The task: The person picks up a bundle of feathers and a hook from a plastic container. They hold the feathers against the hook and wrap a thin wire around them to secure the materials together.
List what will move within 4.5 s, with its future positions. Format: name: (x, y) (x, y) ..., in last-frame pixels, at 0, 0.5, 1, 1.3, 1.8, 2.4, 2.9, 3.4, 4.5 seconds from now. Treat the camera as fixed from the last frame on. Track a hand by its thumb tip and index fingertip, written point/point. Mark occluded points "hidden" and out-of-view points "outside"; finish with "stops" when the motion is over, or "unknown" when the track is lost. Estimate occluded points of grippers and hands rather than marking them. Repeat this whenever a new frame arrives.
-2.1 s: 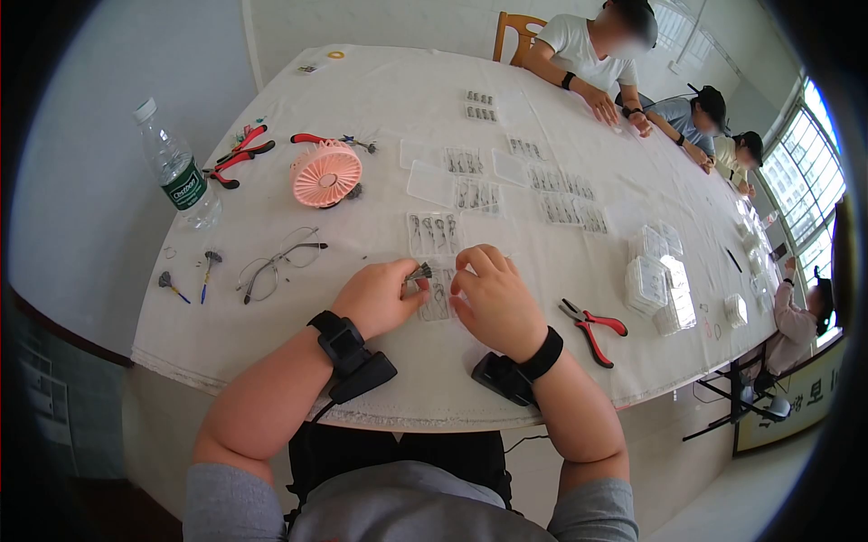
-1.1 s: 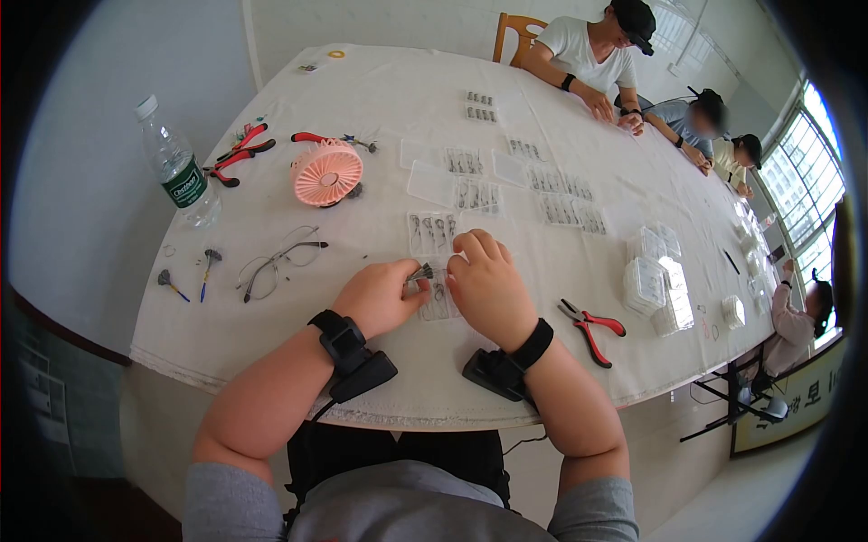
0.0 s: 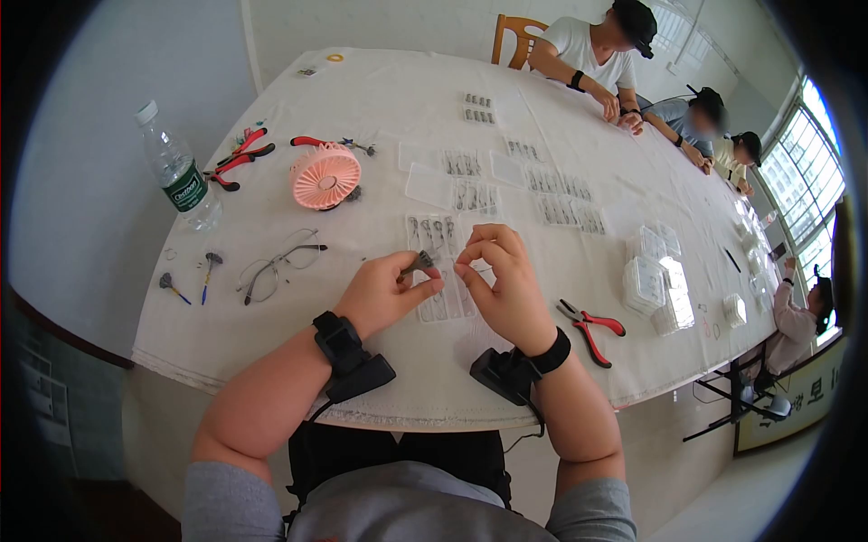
bundle of gray feathers: (420, 262) (415, 252) (417, 254) (422, 257) (425, 263) (429, 267) (432, 276) (423, 265) (421, 263)
small hook with thin wire: (453, 270) (449, 267) (447, 267) (447, 268) (482, 260) (491, 259) (491, 260) (487, 261) (447, 285)
left hand: (439, 286)/(426, 279) (443, 273)/(418, 284) (442, 274)/(425, 284) (446, 279)/(431, 282) (447, 289)/(440, 288) (449, 294)/(436, 295) (451, 299)/(444, 296) (443, 282)/(442, 291) (436, 278)/(438, 287)
right hand: (465, 268)/(470, 263) (454, 269)/(459, 263) (453, 269)/(455, 261) (452, 270)/(457, 262) (493, 243)/(494, 238) (513, 234)/(515, 229) (516, 233)/(517, 229) (501, 247)/(503, 243) (463, 294)/(462, 287)

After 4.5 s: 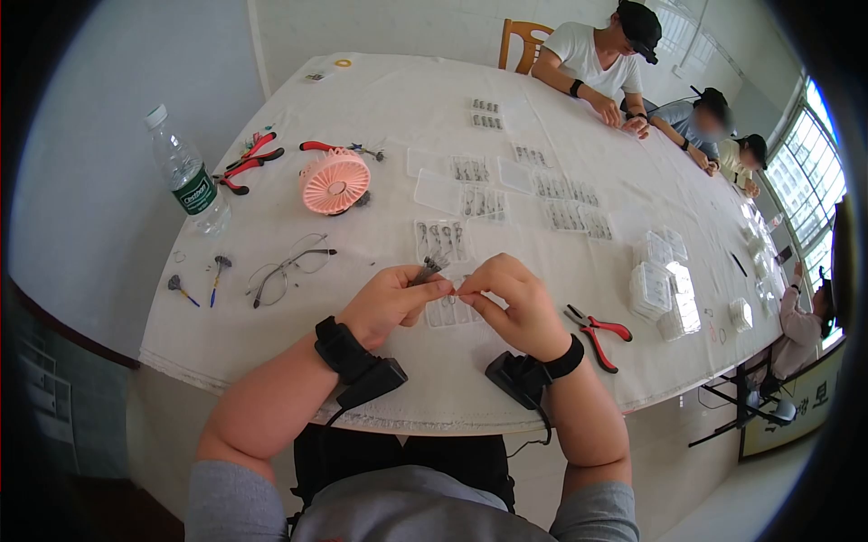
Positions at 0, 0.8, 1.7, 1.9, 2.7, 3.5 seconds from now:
bundle of gray feathers: (430, 268) (431, 272) (431, 272) (431, 271) (433, 271) (414, 256)
small hook with thin wire: (456, 290) (453, 294) (451, 294) (451, 293) (454, 292) (487, 270)
left hand: (445, 283)/(446, 292) (445, 286)/(446, 297) (445, 288)/(443, 300) (445, 286)/(443, 300) (445, 283)/(444, 297) (433, 270)/(431, 277)
right hand: (471, 299)/(470, 292) (467, 303)/(467, 295) (467, 305)/(466, 298) (466, 304)/(465, 299) (468, 302)/(465, 298) (505, 274)/(503, 258)

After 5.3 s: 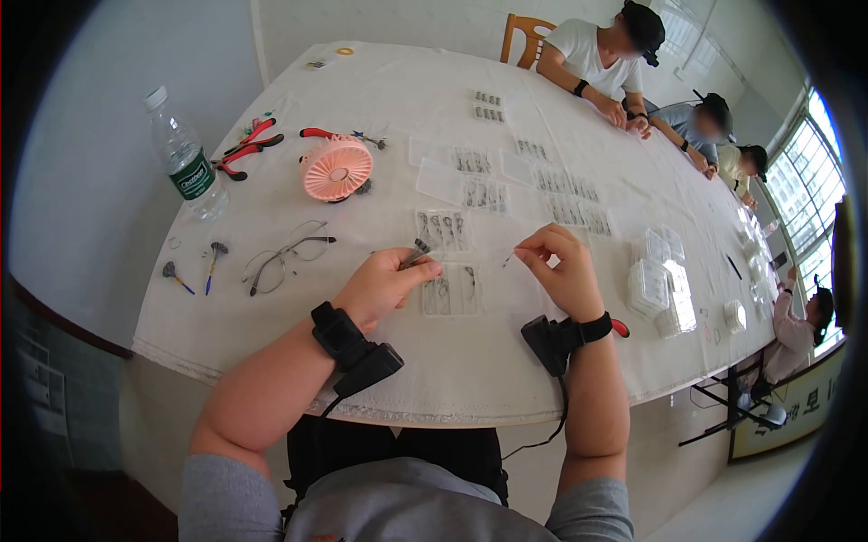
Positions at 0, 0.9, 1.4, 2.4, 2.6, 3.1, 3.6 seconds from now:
small hook with thin wire: (509, 257) (459, 264) (457, 262) (463, 290) (465, 286) (456, 269) (453, 272)
right hand: (524, 252)/(524, 250) (475, 258)/(480, 255) (474, 259)/(479, 254) (471, 298)/(476, 291) (476, 293)/(480, 286) (471, 275)/(470, 271) (461, 284)/(463, 275)

